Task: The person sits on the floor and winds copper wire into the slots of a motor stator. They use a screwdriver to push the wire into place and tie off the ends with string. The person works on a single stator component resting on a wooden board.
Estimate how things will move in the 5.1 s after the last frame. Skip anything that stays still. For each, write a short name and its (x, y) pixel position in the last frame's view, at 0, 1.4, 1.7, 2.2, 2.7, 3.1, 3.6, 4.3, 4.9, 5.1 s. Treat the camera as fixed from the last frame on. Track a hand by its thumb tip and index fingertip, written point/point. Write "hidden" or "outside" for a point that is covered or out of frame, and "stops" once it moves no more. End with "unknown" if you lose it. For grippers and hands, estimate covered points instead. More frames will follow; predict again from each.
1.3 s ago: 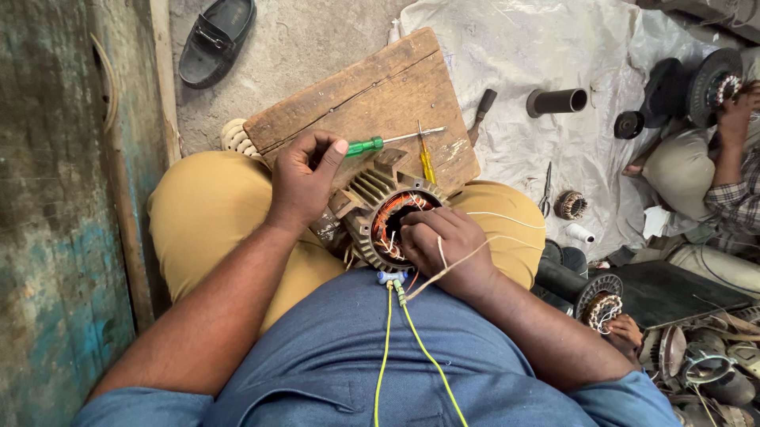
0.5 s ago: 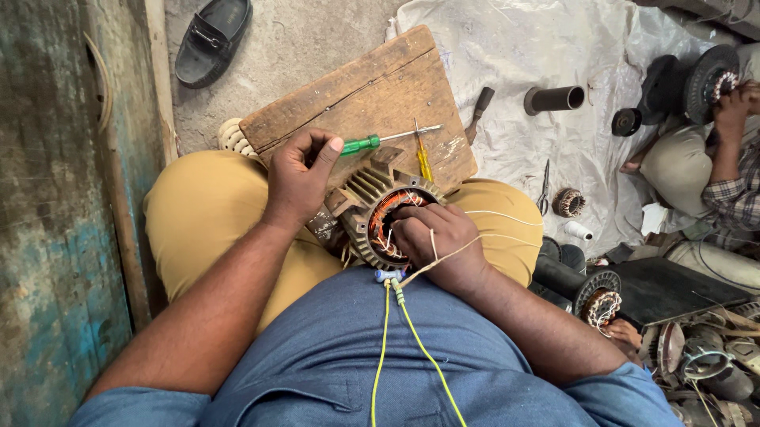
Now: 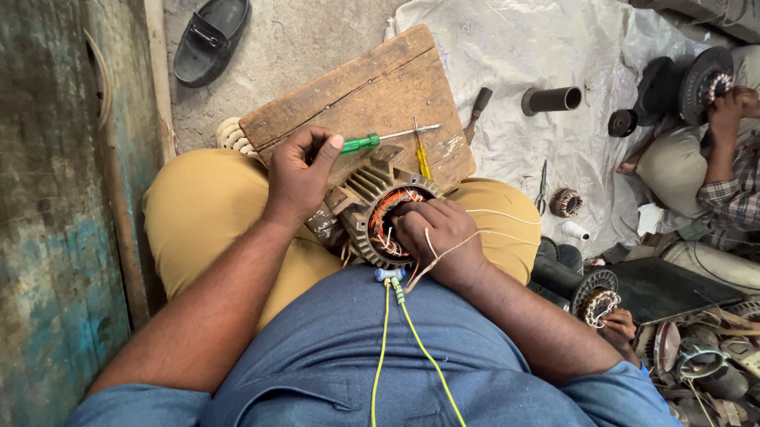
white string: (469, 237) (469, 238) (468, 236) (464, 234) (453, 224) (462, 238) (464, 239) (463, 237) (464, 226) (468, 227)
left hand: (340, 141)/(336, 145) (339, 140)/(336, 144) (338, 139)/(335, 143) (340, 141)/(337, 148) (343, 149)/(341, 150) (343, 147)/(342, 152) (341, 146)/(339, 151) (341, 143)/(340, 148) (352, 146)/(348, 147) (378, 207)/(375, 190)
right hand: (396, 225)/(413, 228) (397, 221)/(415, 226) (394, 218)/(415, 226) (391, 213)/(403, 216) (385, 207)/(388, 202) (392, 226)/(385, 205) (385, 221)/(401, 219) (401, 222)/(392, 209) stops

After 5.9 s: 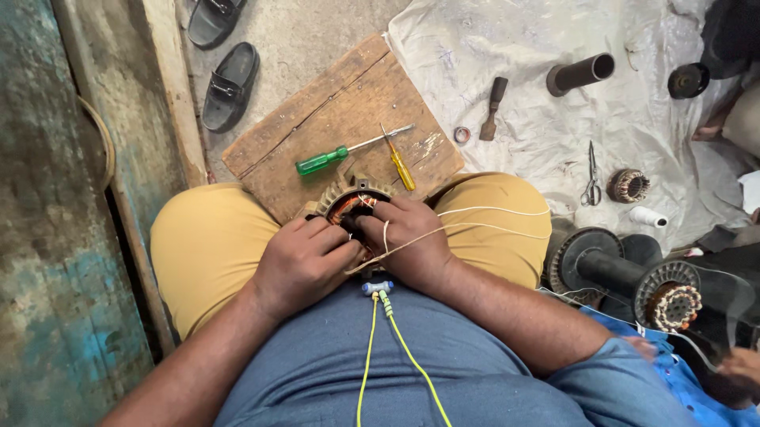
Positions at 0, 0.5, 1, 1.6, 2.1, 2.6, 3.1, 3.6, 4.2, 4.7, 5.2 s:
yellow screwdriver: (398, 160) (398, 160) (398, 160) (401, 157) (435, 259) (477, 230) (432, 208) (423, 207) stops
white string: (442, 228) (448, 261) (439, 240) (447, 228) (427, 248) (418, 239) (382, 237) (375, 238) (364, 242) stops
left hand: (356, 262)/(353, 254) (359, 255)/(354, 247) (337, 233)/(329, 237) (336, 240)/(330, 240) (339, 236)/(334, 233) (341, 233)/(334, 231) (346, 231)/(340, 226) (347, 232)/(339, 229) (346, 234)/(339, 232) (346, 239)/(339, 233) (347, 242)/(340, 236)
right hand: (366, 243)/(360, 223) (392, 245)/(385, 224) (417, 212)/(417, 192) (413, 203)/(402, 179) (437, 295)/(439, 269) (498, 251)/(507, 234) (442, 226)/(448, 212) (431, 222)/(436, 206) (434, 219)/(439, 204) stops

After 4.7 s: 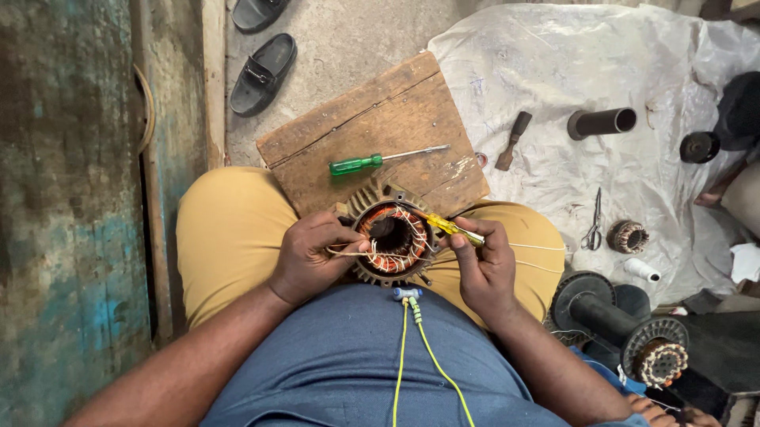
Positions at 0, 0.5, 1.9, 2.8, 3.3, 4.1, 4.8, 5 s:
yellow screwdriver: (444, 224) (441, 223) (463, 223) (427, 189) (436, 198) stops
white string: (380, 255) (381, 254) (401, 252) (400, 250) (470, 276) (480, 267) (486, 274) (487, 273)
left hand: (365, 246)/(359, 239) (365, 250)/(359, 242) (363, 242)/(355, 236) (361, 239)/(351, 235) (368, 237)/(355, 233) (368, 207)/(369, 191) (396, 211)/(394, 208) (396, 203)/(397, 198)
right hand: (458, 240)/(459, 225) (456, 237)/(460, 223) (484, 231)/(486, 220) (443, 203)/(442, 191) (387, 261)/(386, 243) (390, 243)/(388, 237) stops

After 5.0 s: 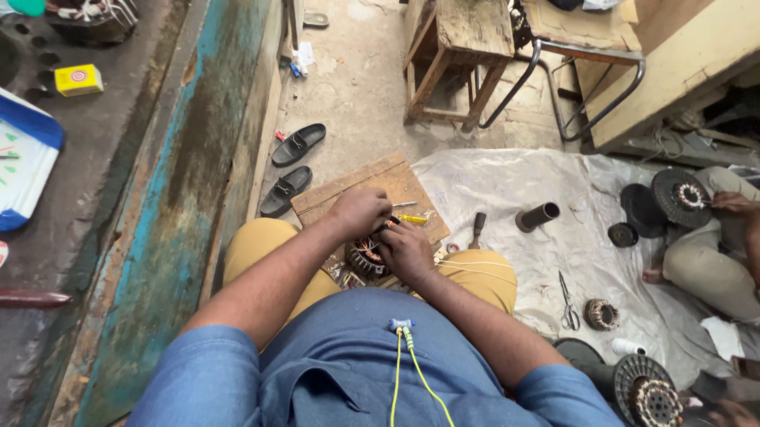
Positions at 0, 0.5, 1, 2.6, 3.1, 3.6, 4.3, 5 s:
white string: (457, 263) (465, 259) (465, 257) (403, 242) (443, 266) (469, 282) (399, 232) (422, 254)
left hand: (383, 218)/(384, 215) (379, 209)/(375, 205) (377, 206)/(370, 203) unknown
right hand: (379, 245)/(377, 239) (382, 243)/(382, 237) (391, 252)/(389, 247) (405, 261)/(402, 253) (543, 300)/(547, 277) (680, 379)/(696, 368) (414, 248)/(420, 234) (454, 283)/(450, 284)

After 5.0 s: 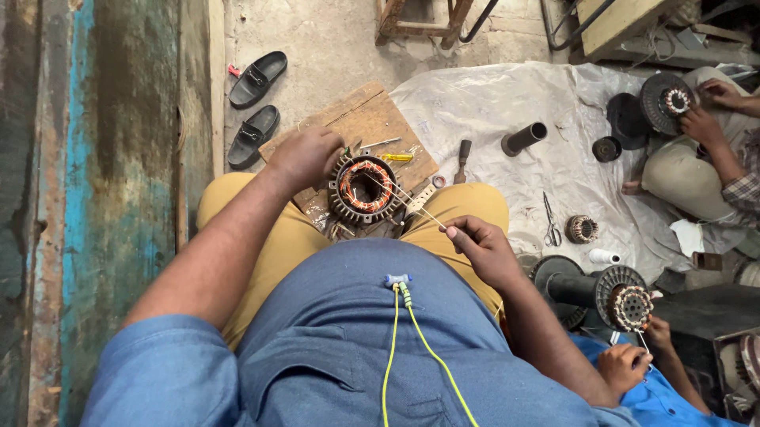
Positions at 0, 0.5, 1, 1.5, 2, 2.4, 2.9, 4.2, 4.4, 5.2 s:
white string: (413, 203) (413, 205) (410, 203) (412, 209) (417, 209) (419, 209) (420, 209) (434, 196) (424, 205) (413, 214)
left hand: (342, 154)/(339, 148) (347, 153)/(340, 151) (316, 124)/(313, 127) (257, 23)/(247, 18) (346, 158)/(340, 156) (340, 158)/(333, 158) (344, 143)/(336, 148) (368, 173)/(368, 156) (376, 167)/(373, 158) (365, 164)/(357, 163)
right hand: (449, 232)/(444, 232) (447, 234)/(440, 233) (446, 235)/(440, 235) (450, 244)/(445, 243) (456, 242)/(451, 242) (457, 243)/(451, 242) (456, 243)/(451, 242) (484, 264)/(472, 253) (462, 271)/(449, 259) (461, 283)/(456, 264)

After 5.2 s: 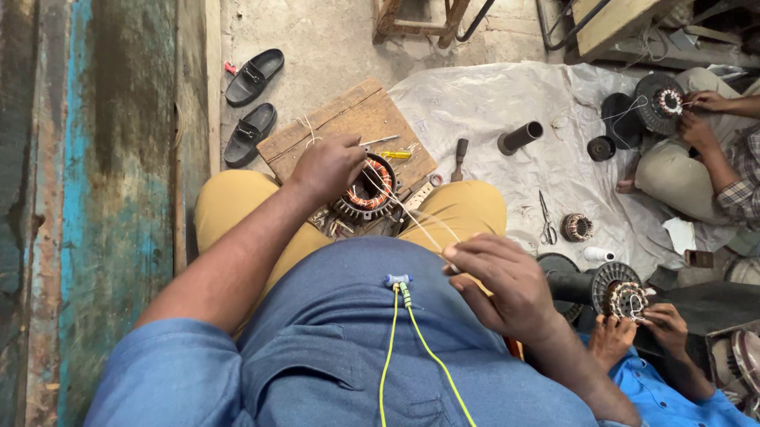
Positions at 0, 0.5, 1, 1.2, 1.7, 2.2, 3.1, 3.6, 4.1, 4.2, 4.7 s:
white string: (410, 213) (396, 192) (355, 180) (354, 178) (359, 177) (360, 173) (360, 177) (355, 167) (358, 170) (354, 144) (336, 132)
left hand: (363, 164)/(355, 163) (353, 198)/(351, 193) (351, 192)/(350, 186) (357, 191)/(354, 184) (356, 177)/(351, 175) (358, 172)/(353, 169) (353, 174)/(349, 171) (349, 155)/(353, 143) (342, 141)/(345, 136) (324, 107)/(330, 105) (283, 63)/(285, 43)
right hand: (457, 280)/(452, 261) (439, 180)/(437, 168) (361, 178)/(353, 165) (359, 177)/(356, 169) (363, 179)/(358, 168) (363, 176)/(360, 169) (363, 177)/(364, 175) (360, 179)/(373, 184) (363, 178)/(375, 183) stops

